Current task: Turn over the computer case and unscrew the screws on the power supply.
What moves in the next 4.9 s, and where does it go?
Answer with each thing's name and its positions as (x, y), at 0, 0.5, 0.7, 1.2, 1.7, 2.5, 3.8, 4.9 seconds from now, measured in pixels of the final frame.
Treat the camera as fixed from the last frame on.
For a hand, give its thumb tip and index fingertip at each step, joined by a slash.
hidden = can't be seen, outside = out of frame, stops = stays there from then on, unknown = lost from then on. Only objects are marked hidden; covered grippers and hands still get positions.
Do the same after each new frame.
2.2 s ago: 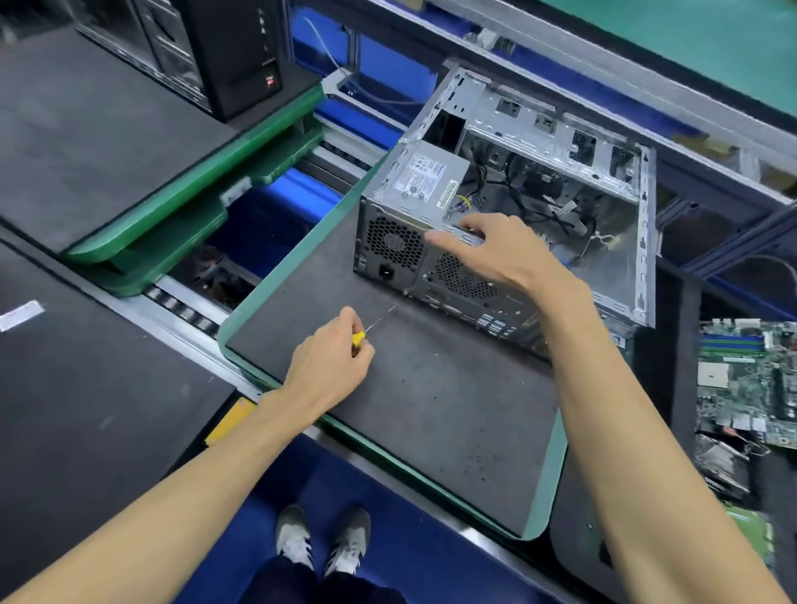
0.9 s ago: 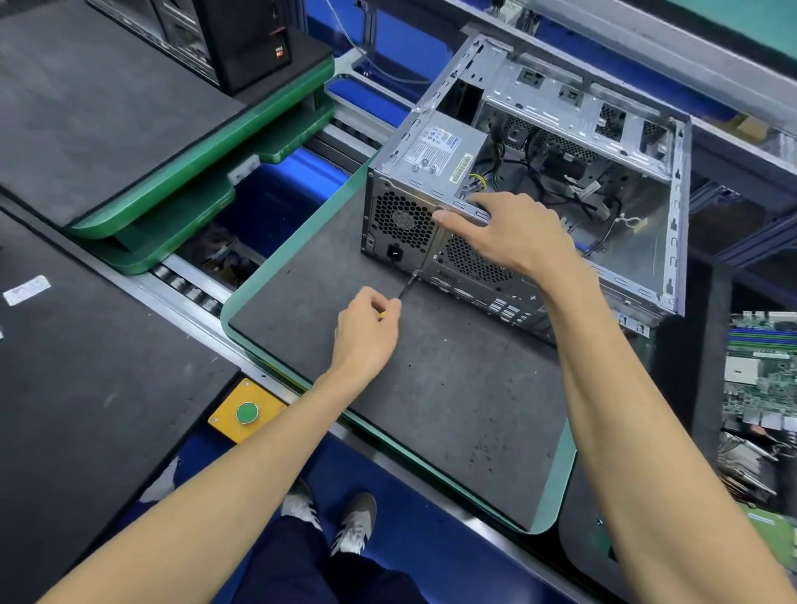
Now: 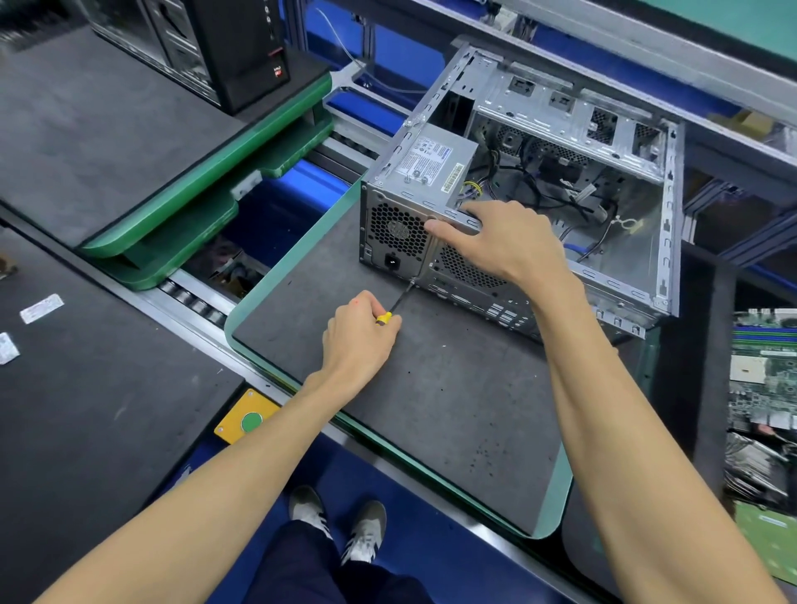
left hand: (393, 316)/(382, 323) (389, 323)/(381, 317) (388, 318)/(382, 319) (411, 325)/(387, 321) (398, 308)/(394, 322) (392, 330)/(380, 311) (385, 317)/(371, 326) (378, 306)/(387, 338)

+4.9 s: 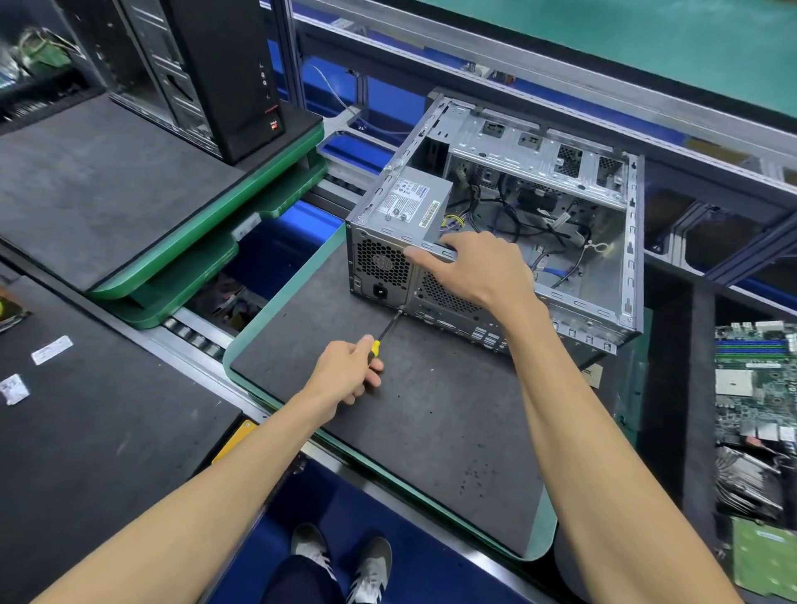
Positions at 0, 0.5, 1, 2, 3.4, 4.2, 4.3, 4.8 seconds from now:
left hand: (368, 335)/(377, 365) (368, 336)/(378, 366) (371, 336)/(379, 367) (363, 332)/(375, 363) (368, 331)/(376, 361) (376, 335)/(365, 351) (366, 329)/(371, 361) (364, 332)/(378, 360)
right hand: (406, 248)/(432, 246) (406, 249)/(432, 244) (405, 248)/(436, 251) (407, 248)/(434, 250) (406, 248)/(433, 247) (418, 230)/(455, 273) (417, 231)/(457, 274) (416, 234)/(442, 264)

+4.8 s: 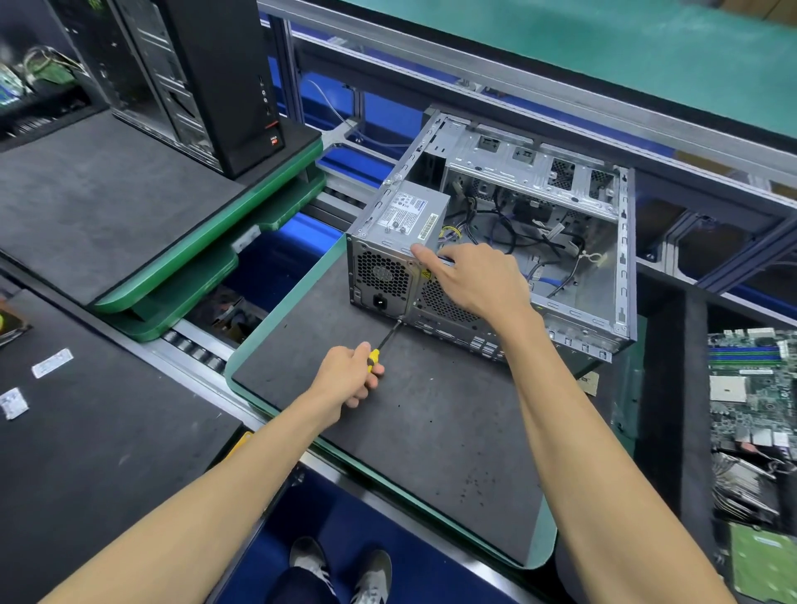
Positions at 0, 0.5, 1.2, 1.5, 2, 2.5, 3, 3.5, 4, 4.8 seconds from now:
yellow and black screwdriver: (374, 356) (380, 353) (381, 355) (373, 353) (376, 356) (368, 368) (387, 383) (380, 382) stops
left hand: (364, 343)/(378, 371) (389, 349)/(380, 360) (376, 347)/(393, 365) (381, 358)/(366, 351) (372, 344)/(388, 359) (374, 367)/(373, 369) (398, 357)/(390, 354) (400, 319)/(391, 322) (402, 318)/(393, 324) (401, 309)/(413, 327)

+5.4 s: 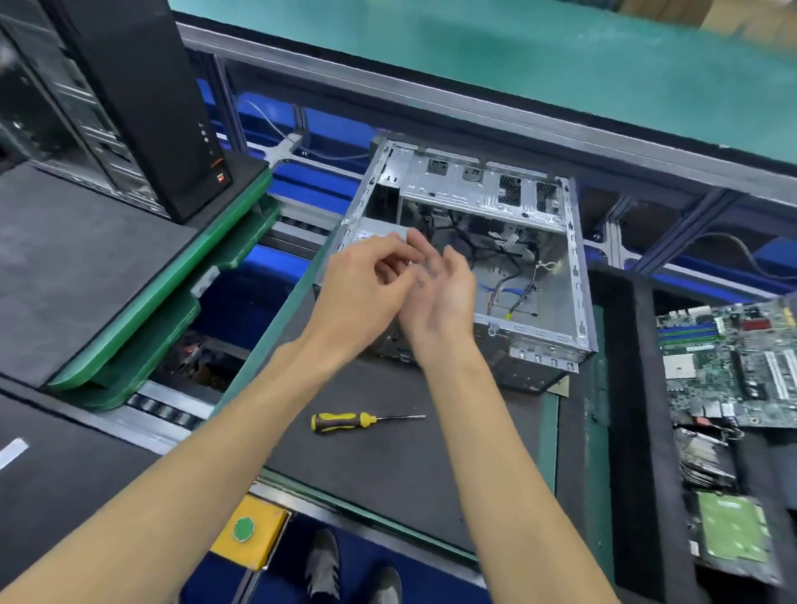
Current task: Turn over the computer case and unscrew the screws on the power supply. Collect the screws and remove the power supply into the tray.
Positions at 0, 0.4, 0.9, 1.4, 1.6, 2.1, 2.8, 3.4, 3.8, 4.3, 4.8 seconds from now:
small silver screws: (400, 305) (413, 269) (412, 268) (410, 269) (413, 269) (420, 268) (451, 284) hidden hidden hidden hidden
left hand: (409, 270)/(421, 260) (349, 236)/(365, 233) (364, 266)/(364, 259) (375, 241)/(378, 242) (416, 249)/(432, 247) (377, 254)/(382, 249) (435, 241)/(458, 244) (631, 406)/(669, 422) (631, 466)/(659, 480) (596, 452)/(623, 462) (516, 330)/(541, 329)
right hand: (439, 251)/(403, 238) (434, 245)/(410, 225) (433, 244)/(409, 227) (431, 240)/(400, 226) (429, 243)/(399, 226) (431, 248)/(403, 226) (463, 265)/(444, 247) (697, 434)/(726, 484) (625, 500)/(596, 500) (620, 462)/(631, 491) (554, 301)/(580, 360)

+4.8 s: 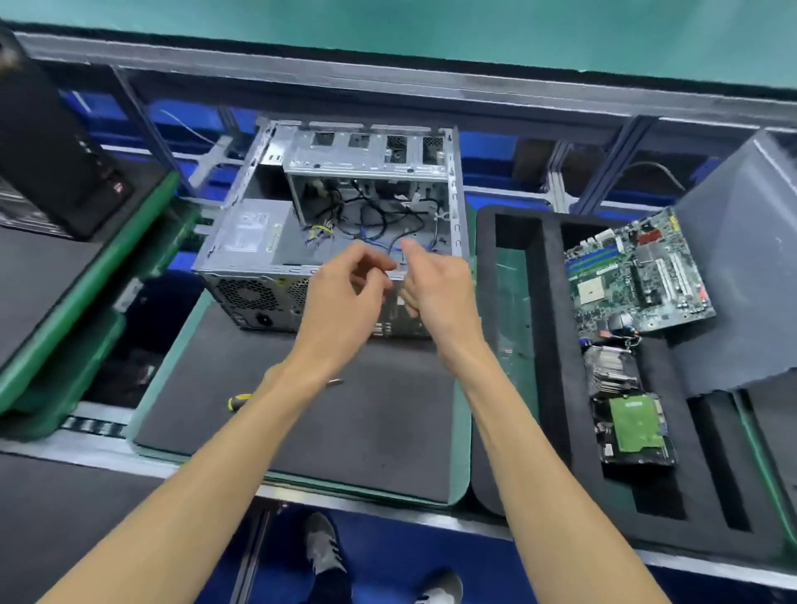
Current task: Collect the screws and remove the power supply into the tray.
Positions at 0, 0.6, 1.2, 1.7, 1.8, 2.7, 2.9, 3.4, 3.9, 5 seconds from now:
left hand: (373, 275)/(393, 270) (236, 201)/(223, 207) (229, 208)/(243, 216) (249, 304)/(232, 218) (248, 302)/(233, 226) (241, 291)/(236, 227) (242, 280)/(240, 225) (253, 238)/(256, 233) (246, 230)/(240, 221) (245, 297)/(226, 233)
right hand: (402, 241)/(424, 290) (246, 208)/(286, 174) (256, 197)/(269, 219) (247, 202)/(264, 190) (238, 219)/(264, 197) (264, 289)/(259, 223) (232, 271)/(259, 221) (263, 225)/(267, 248) (260, 215)/(280, 246) (274, 292)/(253, 227)

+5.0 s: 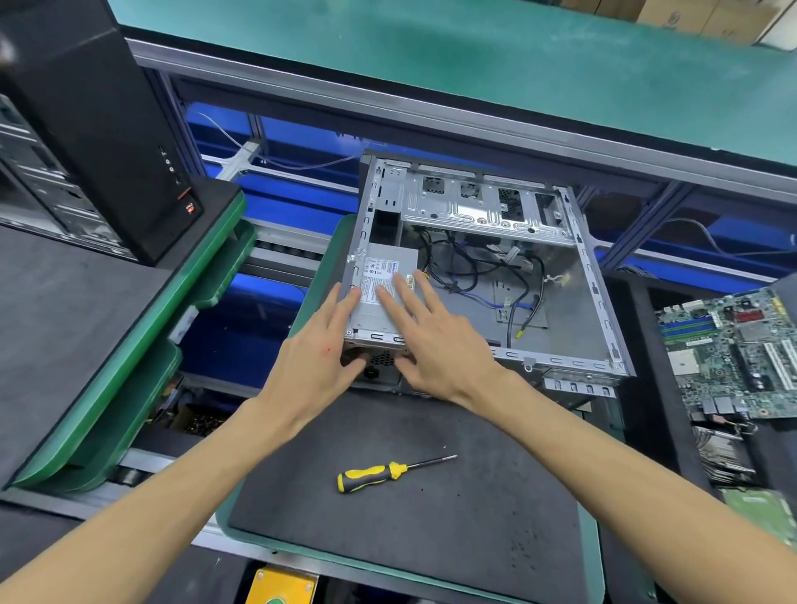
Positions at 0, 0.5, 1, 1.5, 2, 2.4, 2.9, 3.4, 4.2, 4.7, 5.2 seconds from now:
left hand: (365, 358)/(354, 287) (360, 357)/(353, 290) (364, 360)/(354, 291) (402, 284)/(393, 272) (396, 268)/(377, 260) (392, 264)/(380, 259) (388, 266)/(380, 262) (396, 278)/(370, 263) (341, 349)/(376, 289) (347, 343)/(364, 275) (352, 342)/(362, 275)
right hand: (398, 356)/(385, 284) (395, 355)/(374, 283) (371, 356)/(376, 278) (388, 257)/(394, 282) (397, 255)/(409, 286) (397, 257)/(396, 294) (398, 258)/(401, 295) (400, 258)/(410, 303) (391, 349)/(390, 274) (395, 347)/(390, 270) (392, 338)/(404, 262)

